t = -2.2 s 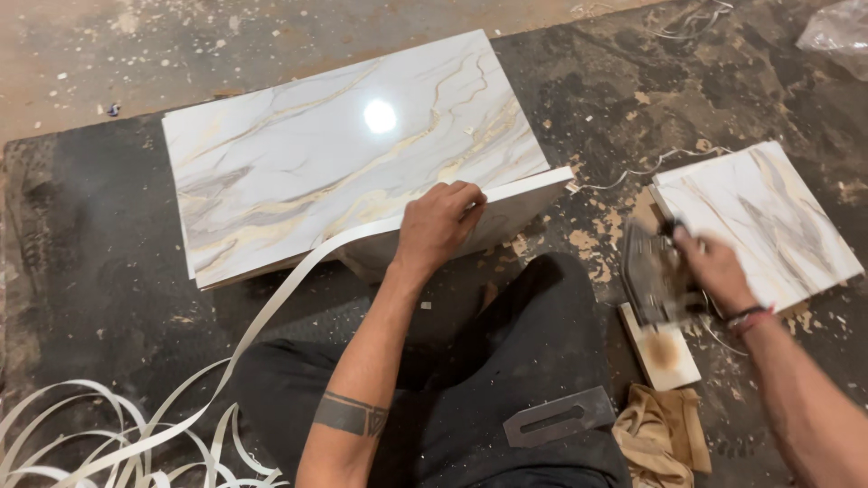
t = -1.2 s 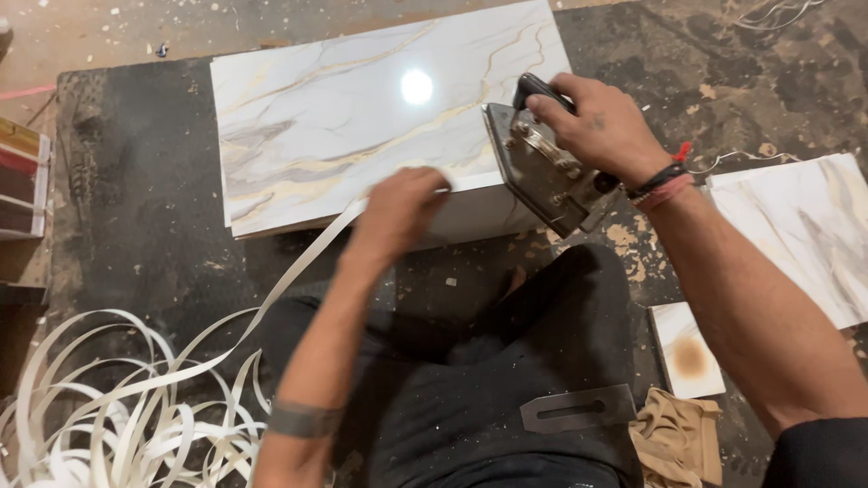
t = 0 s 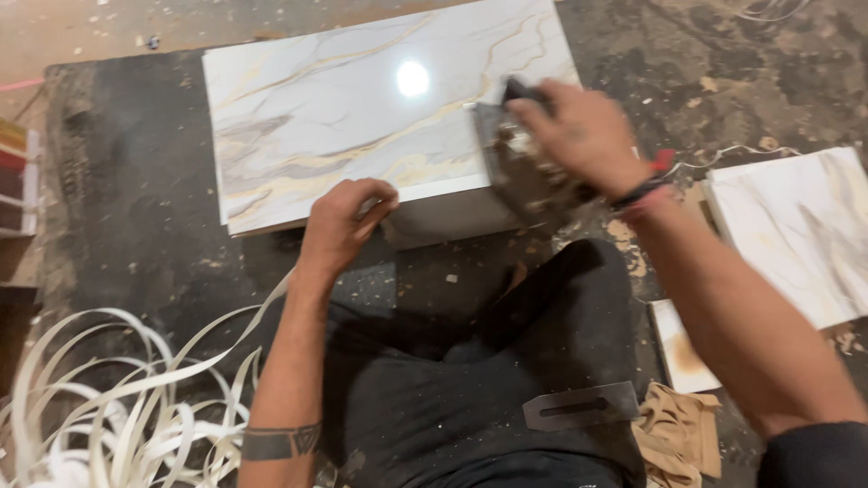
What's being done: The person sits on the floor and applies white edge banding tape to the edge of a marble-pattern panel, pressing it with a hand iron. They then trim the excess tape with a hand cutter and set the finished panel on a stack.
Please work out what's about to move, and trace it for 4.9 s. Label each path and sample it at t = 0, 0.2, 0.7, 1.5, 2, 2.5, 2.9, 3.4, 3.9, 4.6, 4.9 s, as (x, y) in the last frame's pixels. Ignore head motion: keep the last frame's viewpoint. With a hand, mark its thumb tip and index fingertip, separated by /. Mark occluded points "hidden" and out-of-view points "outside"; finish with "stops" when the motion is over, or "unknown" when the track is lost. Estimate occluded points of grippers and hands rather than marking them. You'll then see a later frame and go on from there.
metal hand iron with black handle: (529, 163) (450, 184) (646, 139) (400, 194) (383, 199) (379, 200) (379, 198) (407, 191) (680, 148) (703, 326) (694, 326)
square marble-pattern panel: (461, 213) (428, 229) (484, 208) (488, 215) (497, 219) (498, 218) (494, 214) (498, 216) (485, 206) (457, 207) (476, 208)
white edge banding tape: (264, 305) (255, 317) (265, 286) (250, 315) (258, 297) (267, 286) (315, 267) (323, 269) (317, 275) (318, 253) (181, 361)
left hand: (393, 205)/(388, 194) (385, 206)/(380, 193) (383, 203)/(378, 191) (364, 192)/(363, 183) (383, 197)/(380, 207) (385, 196)/(380, 204) (386, 198)/(386, 183) (381, 206)/(379, 188) (370, 212)/(371, 197) (339, 215)/(343, 201) (358, 216)/(363, 202)
right hand: (513, 104)/(532, 102) (425, 122)/(438, 124) (657, 85)/(660, 88) (395, 127)/(420, 125) (395, 129)/(426, 132) (399, 128)/(430, 128) (395, 124)/(426, 124) (410, 129)/(441, 124) (701, 91)/(718, 104) (688, 288)/(700, 283) (629, 109)/(620, 89)

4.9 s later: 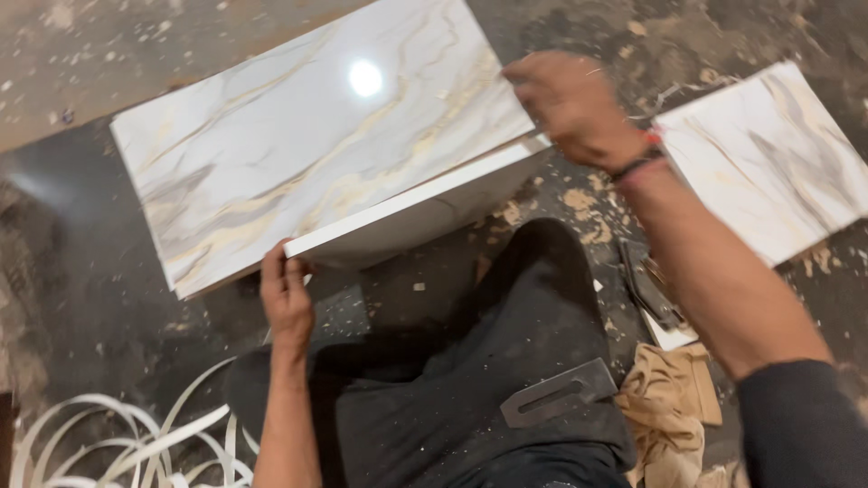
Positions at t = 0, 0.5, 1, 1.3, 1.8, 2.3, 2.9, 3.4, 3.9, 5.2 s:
metal hand iron with black handle: (651, 290) (651, 290) (651, 290) (651, 290) (651, 290) (651, 290) (651, 290) (651, 290) (651, 290) (654, 246)
square marble-pattern panel: (414, 220) (428, 208) (429, 216) (449, 210) (429, 226) (446, 218) (473, 196) (449, 213) (443, 213) (477, 196)
white edge banding tape: (170, 436) (170, 436) (170, 436) (170, 436) (170, 436) (170, 436) (194, 405) (204, 354) (222, 366) (262, 273)
left hand: (293, 258)/(295, 242) (305, 256)/(303, 237) (307, 253)/(305, 237) (314, 262)/(308, 240) (313, 255)/(310, 240) (315, 258)/(315, 243) (320, 251)/(300, 233) (342, 238)/(338, 223) (328, 251)/(322, 236) (454, 179)/(451, 173)
right hand: (525, 95)/(516, 74) (249, 247)/(246, 202) (493, 112)/(481, 110) (291, 246)/(283, 193) (486, 132)/(480, 130) (201, 272)/(228, 243) (370, 228)/(364, 197) (544, 166)/(543, 136) (538, 153)/(538, 136) (652, 196)/(656, 214)

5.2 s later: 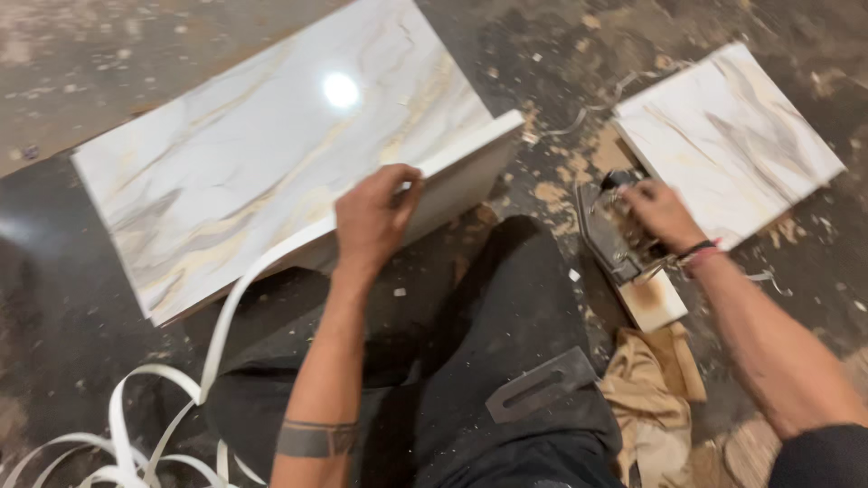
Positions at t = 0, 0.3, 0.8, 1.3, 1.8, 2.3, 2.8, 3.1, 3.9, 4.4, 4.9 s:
metal hand iron with black handle: (620, 230) (564, 123) (562, 108) (439, 152) (349, 203) (492, 117) (293, 226) (333, 210) (395, 176) (244, 272) (443, 158)
square marble-pattern panel: (441, 197) (433, 192) (421, 195) (426, 203) (353, 253) (382, 226) (331, 268) (339, 260) (359, 246) (380, 248) (364, 247)
white edge banding tape: (237, 291) (222, 302) (201, 316) (186, 350) (185, 374) (197, 361) (160, 394) (156, 405) (168, 404) (145, 426) (123, 428)
left hand: (417, 182)/(413, 177) (418, 177)/(412, 174) (408, 181)/(403, 180) (411, 184)/(403, 180) (316, 239)/(309, 239) (315, 233)/(308, 231) (281, 260)/(273, 253) (267, 268)/(260, 265) (272, 269)/(264, 262) (259, 281)/(248, 271) (264, 269)/(257, 264)
right hand: (615, 183)/(621, 199) (589, 51)/(585, 66) (599, 44)/(596, 53) (442, 75)/(457, 65) (340, 132)/(363, 115) (500, 39)/(525, 39) (297, 161)/(317, 147) (332, 148)/(347, 134) (408, 106)/(426, 90) (251, 198)/(277, 173) (459, 79)/(478, 57)

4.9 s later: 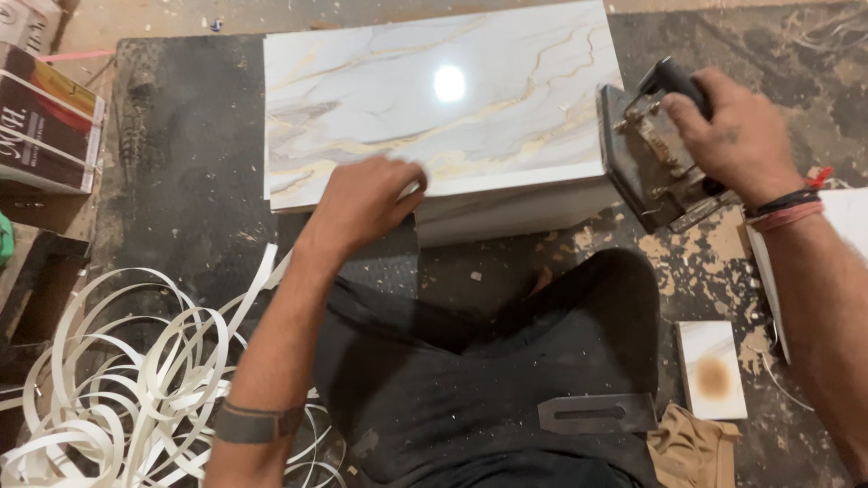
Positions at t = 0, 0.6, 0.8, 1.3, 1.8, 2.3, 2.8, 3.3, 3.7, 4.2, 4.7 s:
metal hand iron with black handle: (654, 156) (635, 160) (632, 157) (471, 176) (611, 161) (641, 163) (600, 168) (448, 177) (435, 173) stops
square marble-pattern panel: (515, 210) (509, 212) (502, 211) (521, 222) (503, 213) (513, 210) (494, 211) (516, 220) stops
white edge banding tape: (266, 268) (268, 298) (237, 301) (282, 282) (298, 272) (305, 281) (267, 268) (192, 340) (135, 354) (146, 335) (141, 317)
left hand: (423, 192)/(418, 185) (415, 179)/(409, 171) (399, 201)/(396, 190) (397, 203)/(395, 190) (401, 199)/(396, 188) (464, 142)/(462, 133) (397, 200)/(392, 188) (399, 195)/(393, 191) (392, 179)/(393, 190) (402, 180)/(402, 193) (395, 172)/(386, 173)
right hand: (665, 99)/(687, 87) (645, 105)/(664, 95) (639, 104)/(659, 94) (467, 128)/(482, 120) (620, 116)/(636, 96) (655, 117)/(671, 98) (607, 118)/(626, 100) (442, 125)/(460, 114) (431, 120)/(451, 107) (432, 125)/(450, 113) (428, 124)/(447, 114)

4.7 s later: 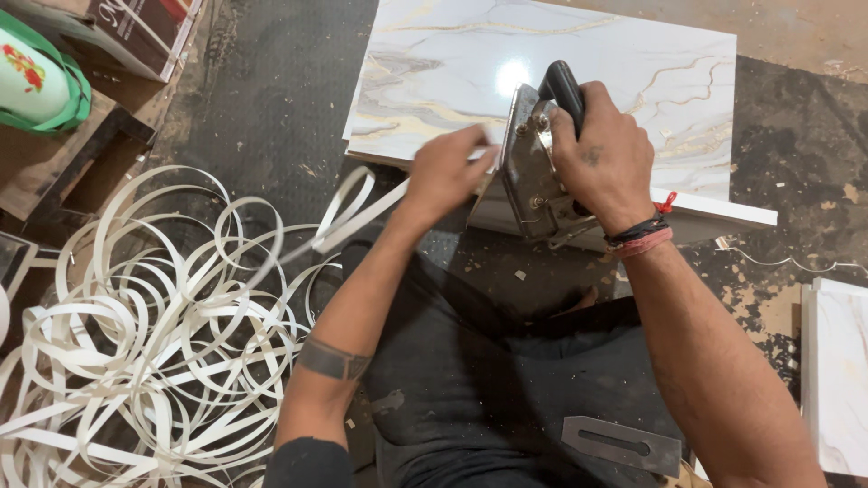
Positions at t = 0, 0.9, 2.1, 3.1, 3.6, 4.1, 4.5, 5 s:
metal hand iron with black handle: (540, 163) (665, 189) (658, 187) (532, 173) (768, 209) (580, 170) (550, 179) (823, 262)
square marble-pattern panel: (597, 233) (565, 215) (556, 219) (632, 223) (586, 216) (602, 224) (637, 224) (597, 215)
white edge banding tape: (359, 220) (299, 271) stops
left hand: (495, 150)/(482, 148) (505, 188)/(496, 177) (497, 196)/(498, 174) (500, 184)/(509, 164) (505, 187)/(504, 163) (506, 185)/(510, 165) (499, 189)/(503, 174) (494, 183)/(493, 155)
right hand: (559, 111)/(576, 106) (688, 160)/(689, 141) (671, 160)/(685, 135) (525, 134)/(532, 116) (790, 167)/(799, 155) (570, 125)/(579, 107) (545, 136)/(547, 121) (860, 234)/(853, 226)

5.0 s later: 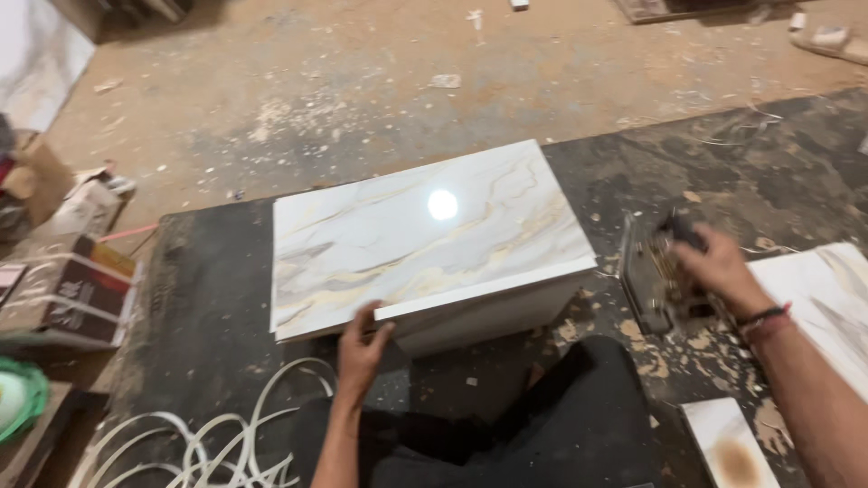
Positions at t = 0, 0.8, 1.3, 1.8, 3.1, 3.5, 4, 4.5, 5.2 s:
metal hand iron with black handle: (662, 274) (724, 422) stops
square marble-pattern panel: (486, 312) (487, 315) (501, 310) (503, 314) (573, 415) (534, 394) (489, 370) (506, 377) (475, 358)
left hand: (393, 324)/(385, 302) (405, 332)/(390, 308) (415, 329)/(402, 305) (416, 331)/(407, 314) outside/(563, 469) (512, 338)/(480, 275) (477, 312)/(440, 284) (510, 297)/(475, 283) (468, 288)/(434, 286)
right hand: (668, 244)/(669, 237) (625, 242)/(618, 231) (362, 310)/(371, 284) (588, 240)/(581, 253) outside/(634, 458) outside/(640, 446) outside/(631, 442) outside (659, 487)/(658, 460)

